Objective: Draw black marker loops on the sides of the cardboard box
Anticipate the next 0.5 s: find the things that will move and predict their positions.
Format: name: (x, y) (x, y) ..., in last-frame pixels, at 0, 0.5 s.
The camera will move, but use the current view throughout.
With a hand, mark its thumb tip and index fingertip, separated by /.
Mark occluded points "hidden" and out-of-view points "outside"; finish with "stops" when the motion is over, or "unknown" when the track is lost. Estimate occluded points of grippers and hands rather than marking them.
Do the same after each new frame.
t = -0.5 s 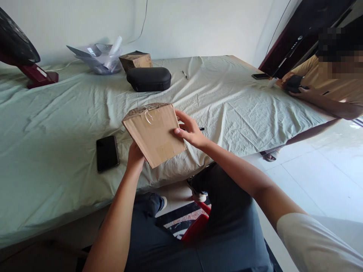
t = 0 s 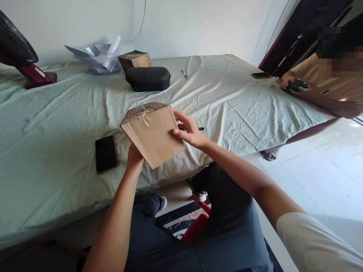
left hand: (145, 135)/(145, 135) (129, 132)/(148, 133)

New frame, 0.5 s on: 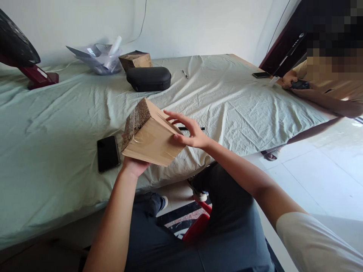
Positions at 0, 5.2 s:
cardboard box with black loops: (152, 133) (153, 125)
left hand: (130, 132)/(149, 133) (141, 141)/(138, 126)
right hand: (173, 139)/(162, 115) (173, 146)/(168, 105)

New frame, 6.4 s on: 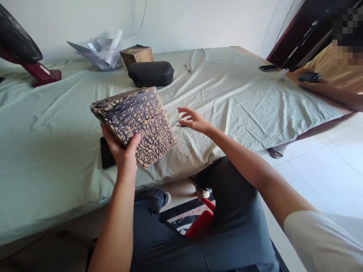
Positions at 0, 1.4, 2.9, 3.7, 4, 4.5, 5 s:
cardboard box with black loops: (135, 125) hidden (148, 116) (146, 121) stops
black marker: hidden (190, 123) (196, 111) (179, 115) (186, 114) (197, 109) (196, 109)
right hand: (179, 119)/(174, 105) (194, 115)/(185, 98) (174, 101)/(169, 95) (158, 110)/(159, 108) (158, 106)/(162, 103) (171, 99)/(175, 103) (172, 100)/(172, 101)

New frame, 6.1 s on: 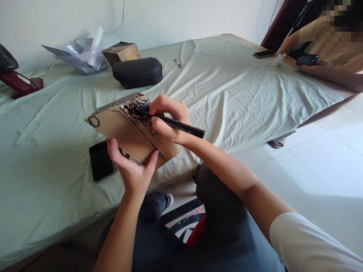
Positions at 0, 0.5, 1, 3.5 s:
cardboard box with black loops: (133, 128) (133, 135) (131, 141) (133, 138)
black marker: (178, 125) (182, 106) (174, 110) (184, 126)
left hand: (158, 153)/(114, 138) (157, 155)/(104, 143) (149, 154)/(99, 139) (112, 140)/(116, 131)
right hand: (149, 118)/(153, 118) (160, 92)/(162, 86) (155, 98)/(163, 95) (184, 127)/(181, 120)

